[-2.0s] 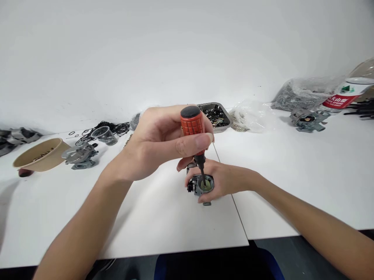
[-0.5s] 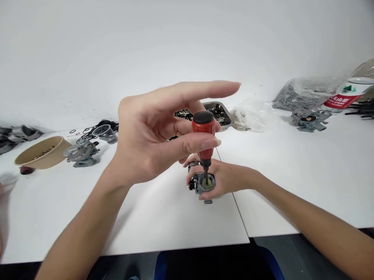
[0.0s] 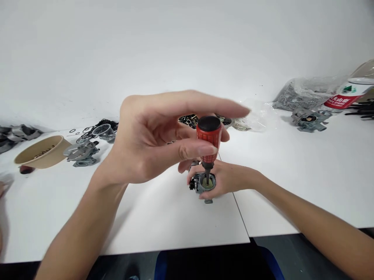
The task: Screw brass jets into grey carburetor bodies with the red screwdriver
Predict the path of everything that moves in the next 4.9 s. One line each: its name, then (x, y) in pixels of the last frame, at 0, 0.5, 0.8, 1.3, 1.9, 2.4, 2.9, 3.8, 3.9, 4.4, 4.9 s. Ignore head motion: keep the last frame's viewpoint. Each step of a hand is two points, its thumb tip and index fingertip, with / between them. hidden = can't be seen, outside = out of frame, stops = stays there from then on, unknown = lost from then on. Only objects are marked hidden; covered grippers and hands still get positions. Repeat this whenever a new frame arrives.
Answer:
left hand: (216, 146)/(255, 111) (213, 145)/(243, 111) (213, 146)/(249, 128) (220, 148)/(249, 123) (217, 137)/(239, 104) (213, 135)/(241, 104) (210, 128)/(244, 101) (208, 130)/(243, 107) (215, 138)/(246, 112) (211, 134)/(236, 108) (213, 136)/(251, 109)

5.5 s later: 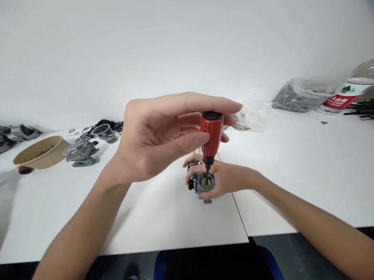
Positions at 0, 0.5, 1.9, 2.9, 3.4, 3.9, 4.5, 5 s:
left hand: (214, 143)/(250, 109) (212, 145)/(240, 114) (213, 141)/(242, 113) (221, 153)/(249, 114) (215, 140)/(246, 109) (218, 145)/(245, 118) (226, 156)/(240, 122) (222, 155)/(240, 127)

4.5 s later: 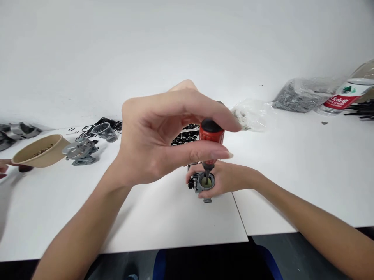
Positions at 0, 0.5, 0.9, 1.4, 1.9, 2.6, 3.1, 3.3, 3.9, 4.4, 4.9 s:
red-handled screwdriver: (210, 143) (216, 144) (213, 144) (211, 141) (218, 145) (214, 147) (222, 153) (219, 150) (210, 144) (219, 152) (220, 149)
left hand: (227, 155)/(243, 121) (223, 154)/(242, 126) (225, 152)/(247, 105) (222, 155)/(250, 128) (228, 153)/(254, 101) (237, 173)/(252, 118) (236, 173)/(244, 140) (230, 159)/(249, 136) (237, 161)/(245, 132) (233, 168)/(236, 133) (231, 154)/(249, 127)

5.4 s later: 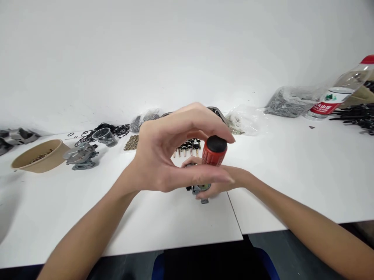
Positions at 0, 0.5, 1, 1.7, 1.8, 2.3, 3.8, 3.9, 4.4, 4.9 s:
red-handled screwdriver: (212, 159) (204, 152) (209, 158) (137, 126) (140, 132) (187, 154) (200, 165) stops
grey carburetor body: (201, 188) (201, 183) (200, 183) (199, 186) (199, 184) (214, 184) (329, 135) stops
grey carburetor body: (82, 156) (82, 156) (82, 156) (82, 156) (82, 156) (82, 156) (82, 156) (82, 156) (75, 157) (73, 157)
left hand: (228, 178)/(241, 143) (217, 165)/(218, 136) (214, 161)/(231, 146) (120, 113)/(123, 110) (126, 124)/(129, 123) (180, 153)/(176, 146) (167, 149)/(160, 155) (162, 146)/(151, 154) (90, 148)/(87, 143) (86, 152)/(88, 148)
right hand: (199, 199)/(185, 184) (199, 198)/(186, 186) (198, 198)/(186, 184) (200, 205)/(186, 180) (200, 204)/(189, 178) (222, 186)/(217, 182) (230, 127)/(224, 123) (227, 131)/(221, 129) (236, 129)/(229, 128) (239, 127)/(232, 130)

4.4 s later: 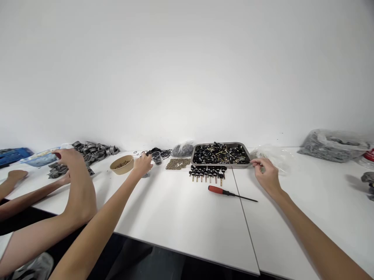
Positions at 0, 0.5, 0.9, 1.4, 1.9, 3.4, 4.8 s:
grey carburetor body: (146, 167) (148, 167) (151, 166) (207, 195) (235, 216) (228, 214) (228, 214)
left hand: (152, 163)/(150, 160) (148, 165)/(149, 162) (150, 166)/(147, 164) (202, 190)/(200, 183) (227, 209)/(228, 199) (198, 165)/(198, 164) (212, 173)/(211, 169)
right hand: (259, 165)/(251, 163) (261, 164)/(254, 165) (262, 164)/(255, 165) (261, 165)/(254, 165) (262, 164)/(254, 163) (227, 167)/(230, 174) (216, 167)/(216, 174)

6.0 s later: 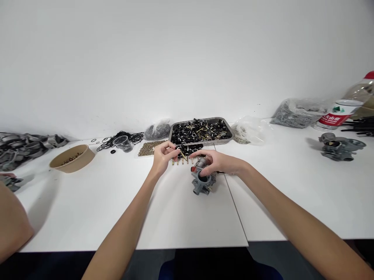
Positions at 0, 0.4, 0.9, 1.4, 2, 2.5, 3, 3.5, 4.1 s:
grey carburetor body: (203, 178) (202, 172) (201, 170) (201, 166) (202, 170) (205, 180) (208, 187) (208, 193) (210, 194)
brass jet with black head: (181, 152) (186, 157) (187, 156) (189, 157) (191, 165) (193, 178) (195, 186) (195, 191) hidden
left hand: (181, 150)/(175, 151) (187, 153)/(180, 154) (186, 151)/(179, 152) (190, 153)/(185, 157) (192, 161)/(188, 167) (189, 177)/(188, 180) (188, 185)/(189, 184) (192, 195)/(190, 190) unknown
right hand: (200, 174)/(190, 157) (197, 166)/(193, 151) (196, 165)/(194, 150) (196, 161)/(196, 147) (197, 169)/(194, 149) (200, 182)/(190, 159) (206, 190)/(189, 165) (204, 193)/(187, 176) (206, 194)/(188, 176)

